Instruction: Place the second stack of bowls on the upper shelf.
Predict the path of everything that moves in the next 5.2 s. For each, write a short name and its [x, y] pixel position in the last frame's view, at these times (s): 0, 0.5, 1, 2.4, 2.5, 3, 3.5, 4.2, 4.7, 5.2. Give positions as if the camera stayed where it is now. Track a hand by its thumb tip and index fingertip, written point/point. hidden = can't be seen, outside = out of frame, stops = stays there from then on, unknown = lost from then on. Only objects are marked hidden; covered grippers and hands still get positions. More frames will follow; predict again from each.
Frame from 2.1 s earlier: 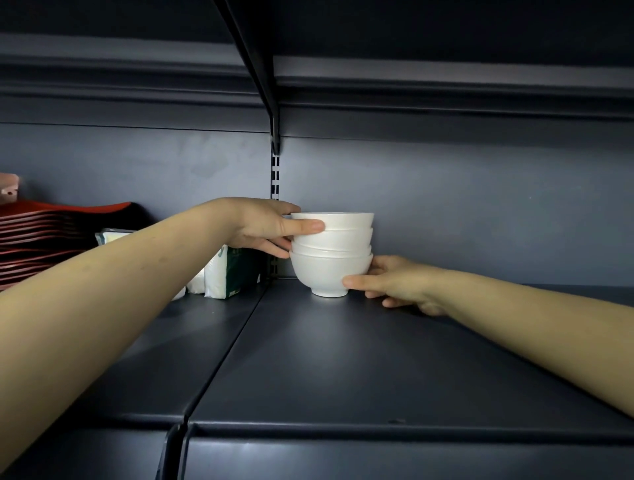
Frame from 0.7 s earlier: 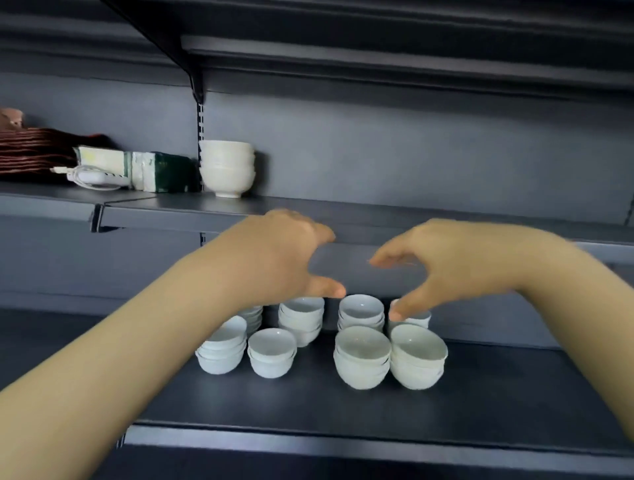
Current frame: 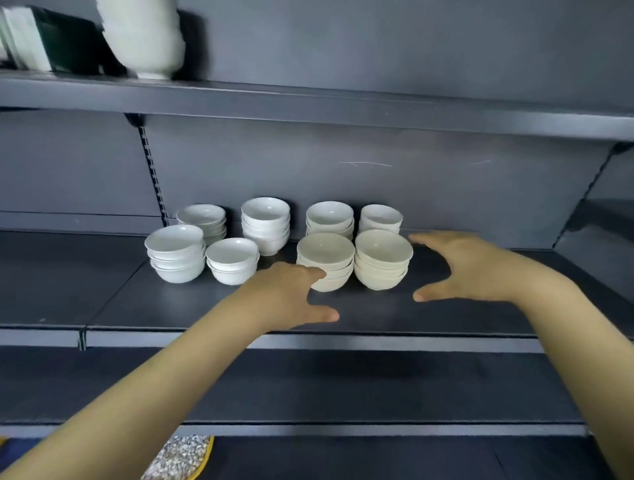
stack of three cream bowls: [382, 259] [382, 259] [386, 254] [399, 265] [399, 265] [392, 265] [273, 266] outside outside [157, 31]
left hand: [342, 313]/[328, 274] [382, 308]/[359, 273] [395, 291]/[360, 260] [409, 296]/[373, 269] [407, 299]/[375, 270] [392, 311]/[370, 274] [274, 343]/[253, 284] [103, 50]/[99, 0] [120, 37]/[135, 20] [148, 64]/[167, 49]
right hand: [412, 297]/[404, 234] [410, 271]/[419, 227] [400, 271]/[395, 234] [421, 276]/[404, 243] [421, 277]/[405, 244] [418, 277]/[402, 237] [305, 272]/[289, 216] outside outside outside

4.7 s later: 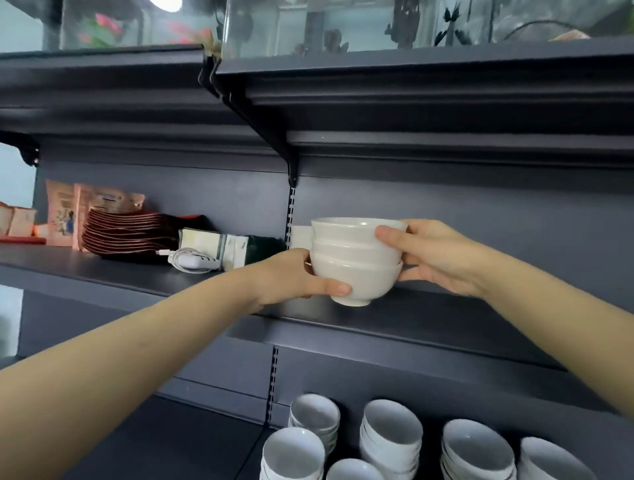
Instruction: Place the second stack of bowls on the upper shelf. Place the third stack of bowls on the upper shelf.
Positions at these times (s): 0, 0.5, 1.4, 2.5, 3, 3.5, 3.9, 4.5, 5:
stack of three cream bowls: [357, 260] [345, 265] [382, 266] [390, 266] stops
left hand: [350, 295]/[347, 269] [332, 289]/[343, 273] [383, 285]/[369, 274] [357, 271]/[356, 255] [353, 337]/[366, 287] outside outside outside outside
right hand: [379, 234]/[368, 234] [354, 244]/[356, 242] [397, 247]/[386, 249] [388, 264]/[396, 237] [407, 399]/[412, 312] outside outside outside outside

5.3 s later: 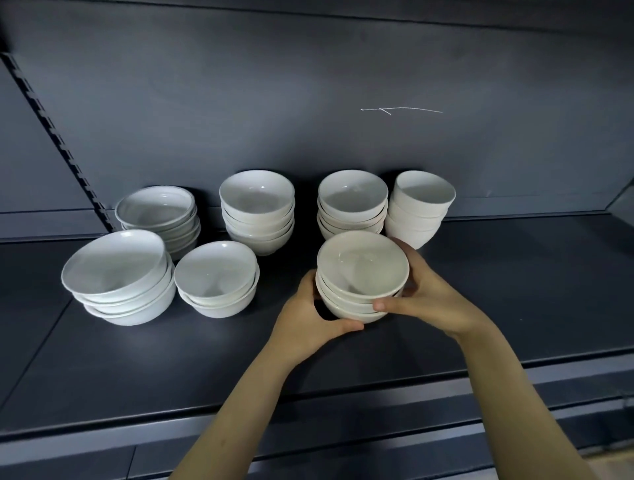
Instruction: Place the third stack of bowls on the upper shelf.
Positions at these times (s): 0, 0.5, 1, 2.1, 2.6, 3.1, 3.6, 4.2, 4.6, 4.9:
stack of three cream and white bowls: [362, 276] [364, 280] [362, 281] hidden hidden hidden outside outside outside outside

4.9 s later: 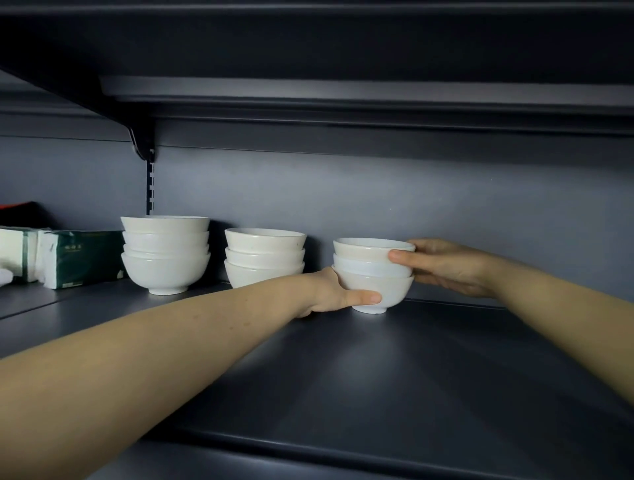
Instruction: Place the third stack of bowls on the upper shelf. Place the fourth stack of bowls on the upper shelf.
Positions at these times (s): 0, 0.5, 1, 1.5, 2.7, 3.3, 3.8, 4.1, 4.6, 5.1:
left hand: [378, 299]/[359, 278] [376, 298]/[354, 278] [352, 294]/[331, 271] unknown
right hand: [392, 259]/[379, 259] [388, 256]/[396, 259] [418, 296]/[407, 258] unknown

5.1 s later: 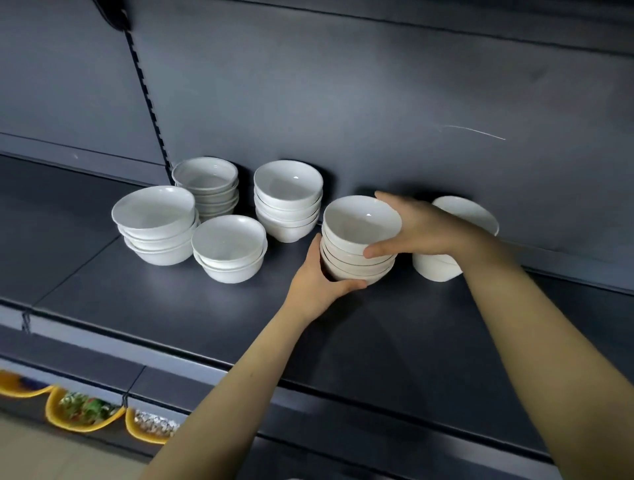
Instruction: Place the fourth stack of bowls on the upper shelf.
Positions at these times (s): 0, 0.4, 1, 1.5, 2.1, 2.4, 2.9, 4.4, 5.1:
stack of four cream and white bowls: [360, 240] [358, 250] [357, 250] [356, 254] [280, 292] [106, 361] hidden outside outside
left hand: [367, 283]/[329, 228] [362, 296]/[330, 229] [360, 304]/[328, 240] [360, 307]/[331, 251] [267, 391]/[248, 293] outside/[79, 361] unknown
right hand: [363, 253]/[374, 189] [369, 270]/[388, 214] [369, 272]/[375, 219] [372, 273]/[367, 225] [283, 342]/[296, 249] unknown

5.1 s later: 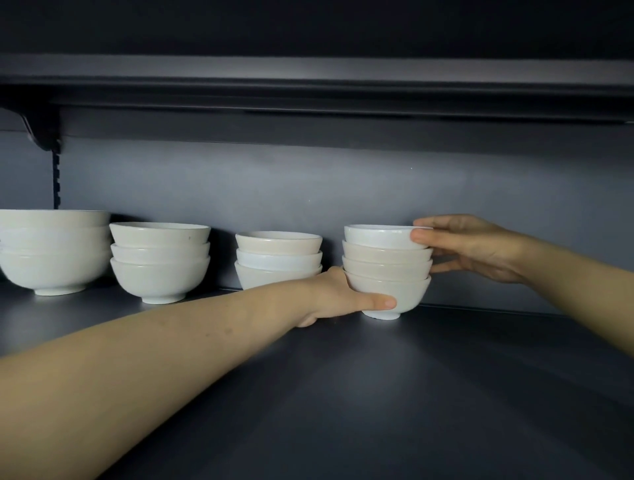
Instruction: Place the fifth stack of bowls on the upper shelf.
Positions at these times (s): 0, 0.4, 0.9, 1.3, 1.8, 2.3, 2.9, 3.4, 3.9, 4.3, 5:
left hand: [392, 306]/[376, 279] [357, 312]/[338, 300] unknown
right hand: [414, 240]/[402, 242] [421, 263]/[431, 213] unknown

